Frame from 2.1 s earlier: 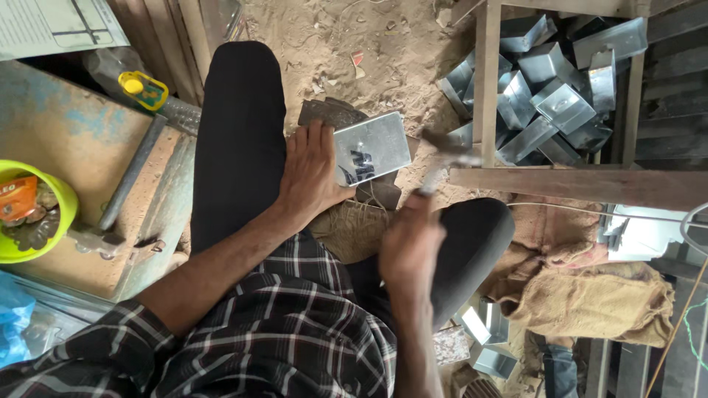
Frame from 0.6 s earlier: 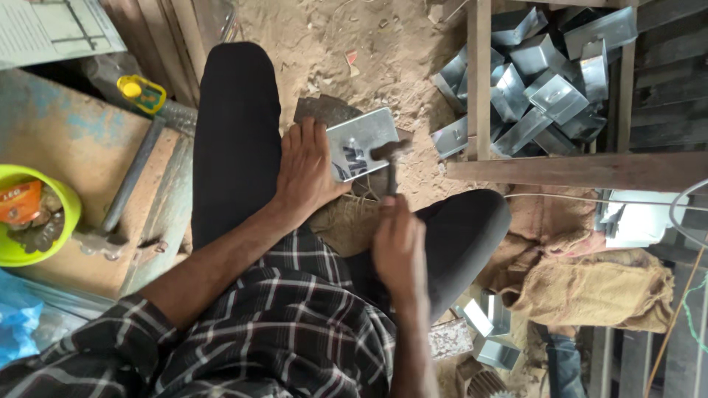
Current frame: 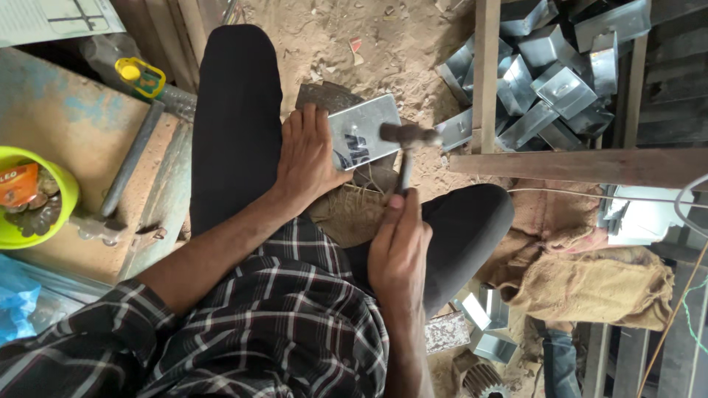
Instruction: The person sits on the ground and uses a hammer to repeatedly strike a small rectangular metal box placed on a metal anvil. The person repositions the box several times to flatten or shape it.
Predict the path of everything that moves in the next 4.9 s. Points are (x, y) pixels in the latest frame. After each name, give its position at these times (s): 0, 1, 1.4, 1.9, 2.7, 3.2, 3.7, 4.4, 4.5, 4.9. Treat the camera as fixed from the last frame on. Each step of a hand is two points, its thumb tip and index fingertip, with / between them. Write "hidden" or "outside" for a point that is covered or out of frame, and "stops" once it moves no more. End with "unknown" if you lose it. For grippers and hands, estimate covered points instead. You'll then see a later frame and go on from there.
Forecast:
silver metal box with black lettering: (361, 133) (361, 132) (363, 135) (363, 134) (365, 134) (372, 136) (362, 149) stops
ball-peen hammer with metal handle: (405, 166) (391, 141) (380, 160) (389, 156) (380, 170) (425, 173) (433, 168) (442, 161) (440, 176) (413, 187)
left hand: (346, 174)/(324, 115) (347, 170)/(325, 113) (348, 172)/(326, 113) (347, 171)/(326, 115) (349, 173)/(328, 115) (365, 172)/(361, 108) (360, 151)/(347, 116) (363, 147)/(359, 107) stops
right hand: (383, 213)/(400, 197) (379, 170)/(382, 168) (381, 186)/(388, 182) (378, 182)/(386, 184) (381, 193)/(387, 191) (439, 175)/(414, 182) (448, 172)/(419, 178) (437, 170)/(440, 161) (436, 177)/(441, 167) (424, 198)/(434, 199)

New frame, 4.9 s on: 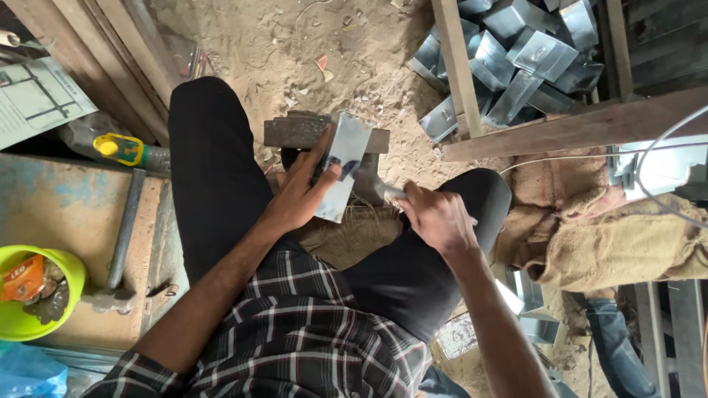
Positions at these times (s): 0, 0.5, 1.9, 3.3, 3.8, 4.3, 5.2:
silver metal box with black lettering: (341, 168) (343, 167) (332, 165) (333, 165) (334, 157) (336, 182) (340, 182)
ball-peen hammer with metal handle: (396, 195) (386, 222) (379, 160) (380, 160) (410, 154) (443, 229) (407, 222)
left hand: (335, 167)/(326, 130) (337, 165)/(327, 127) (336, 156)/(318, 118) (336, 158)/(316, 120) (345, 202)/(312, 124) (350, 209)/(323, 141) (351, 211)/(326, 140)
right hand: (410, 202)/(420, 202) (392, 229)/(414, 226) (368, 174)/(387, 161) (367, 176)/(387, 162) (404, 169)/(395, 176) (443, 249)/(435, 252) (404, 246)/(406, 235)

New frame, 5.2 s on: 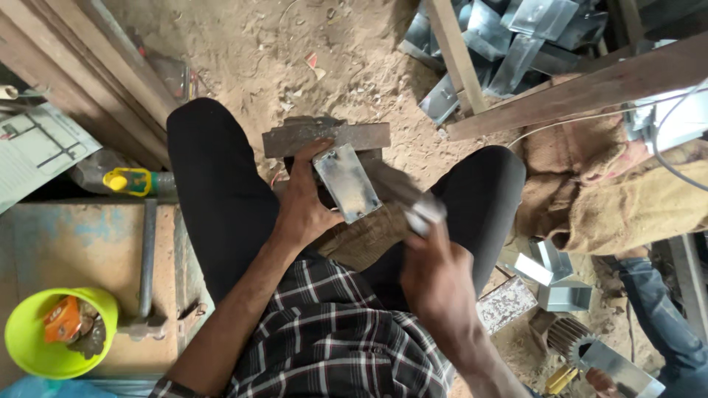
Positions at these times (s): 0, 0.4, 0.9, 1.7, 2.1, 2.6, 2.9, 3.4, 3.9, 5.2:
silver metal box with black lettering: (345, 184) (346, 181) (346, 181) (347, 180) (347, 179) (353, 180) (357, 179) (359, 183) (359, 183) (340, 160)
ball-peen hammer with metal handle: (418, 216) (401, 201) (404, 206) (422, 221) (537, 224) (449, 189) (493, 192) (366, 185) (376, 182) (396, 167)
left hand: (361, 210)/(325, 143) (362, 210)/(325, 142) (364, 208)/(326, 141) (364, 208)/(329, 140) (365, 209)/(328, 142) (366, 211)/(331, 144) (366, 211)/(334, 144) (367, 211)/(336, 146) (370, 209)/(333, 140) (342, 181)/(319, 159)
right hand: (418, 241)/(419, 229) (406, 218)/(409, 222) (404, 224)/(408, 224) (413, 232)/(414, 231) (484, 234)/(468, 227) (429, 199)/(424, 201) (443, 202)/(433, 207) (384, 207)/(393, 208) (392, 203)/(405, 213) (404, 185)/(407, 187)

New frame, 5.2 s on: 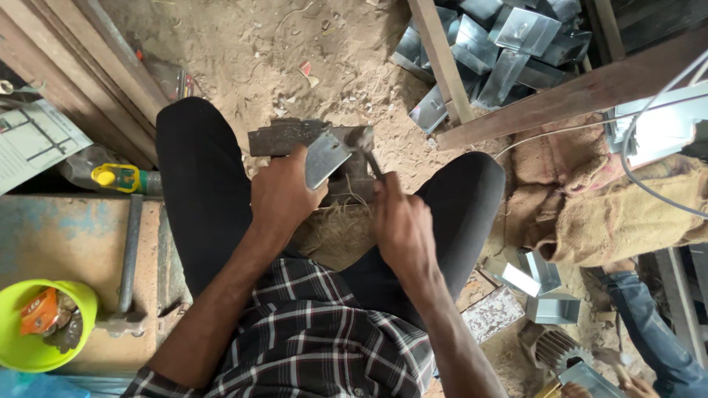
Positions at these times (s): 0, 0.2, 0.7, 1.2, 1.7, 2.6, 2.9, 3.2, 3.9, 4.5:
silver metal box with black lettering: (323, 161) (322, 161) (324, 160) (319, 156) (297, 156) (306, 156) stops
ball-peen hammer with metal handle: (375, 168) (391, 165) (355, 158) (389, 185) (392, 186) (370, 167) (362, 161) (345, 173) (346, 173) (340, 182)
left hand: (325, 182)/(303, 160) (324, 183)/(303, 159) (326, 185)/(306, 160) (330, 178)/(305, 159) (273, 141)/(291, 137) (303, 143)/(296, 151) (301, 143)/(298, 148) (302, 142)/(299, 151) stops
right hand: (382, 185)/(385, 189) (383, 186)/(385, 192) (356, 176)/(363, 181) (393, 183)/(378, 199) (395, 179)/(386, 192) (365, 194)/(362, 194) (359, 190)/(369, 178) (347, 195)/(352, 192) stops

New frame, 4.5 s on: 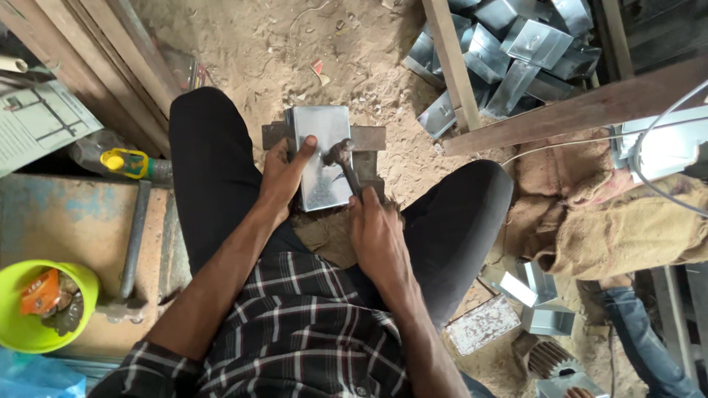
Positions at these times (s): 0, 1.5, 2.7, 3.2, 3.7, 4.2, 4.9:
ball-peen hammer with metal handle: (352, 180) (383, 160) (373, 172) stops
left hand: (321, 139)/(313, 150) (306, 166)/(272, 131) (264, 136)/(273, 129) (272, 138)/(278, 137) (323, 145)/(312, 104) stops
right hand: (357, 195)/(367, 192) (383, 162)/(376, 178) (375, 168)/(364, 187) stops

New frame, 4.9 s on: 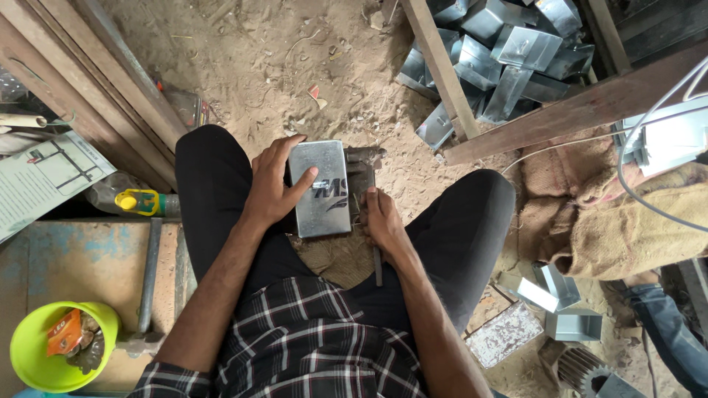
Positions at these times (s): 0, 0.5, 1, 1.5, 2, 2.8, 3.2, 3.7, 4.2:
silver metal box with black lettering: (320, 189) (319, 190) (317, 181) (321, 171) (321, 171) (320, 171) (319, 172) (315, 172) (312, 169)
ball-peen hammer with metal handle: (372, 190) (373, 189) (385, 177) (384, 173) (376, 174) (387, 161) (422, 155) (403, 155) (380, 180)
left hand: (319, 169)/(304, 134) (314, 168)/(307, 141) (357, 203)/(304, 146) (338, 212)/(331, 150) (335, 213)/(329, 151) (334, 215)/(327, 151) (333, 214)/(326, 151) (331, 213)/(323, 150) (335, 197)/(319, 147)
right hand: (373, 188)/(362, 206) (375, 186)/(363, 206) (390, 178)/(376, 195) (382, 187)/(379, 186) (372, 194)/(382, 179) (374, 190)/(381, 182) (395, 189)/(400, 179) (384, 191)/(400, 174) (372, 192)/(382, 185)

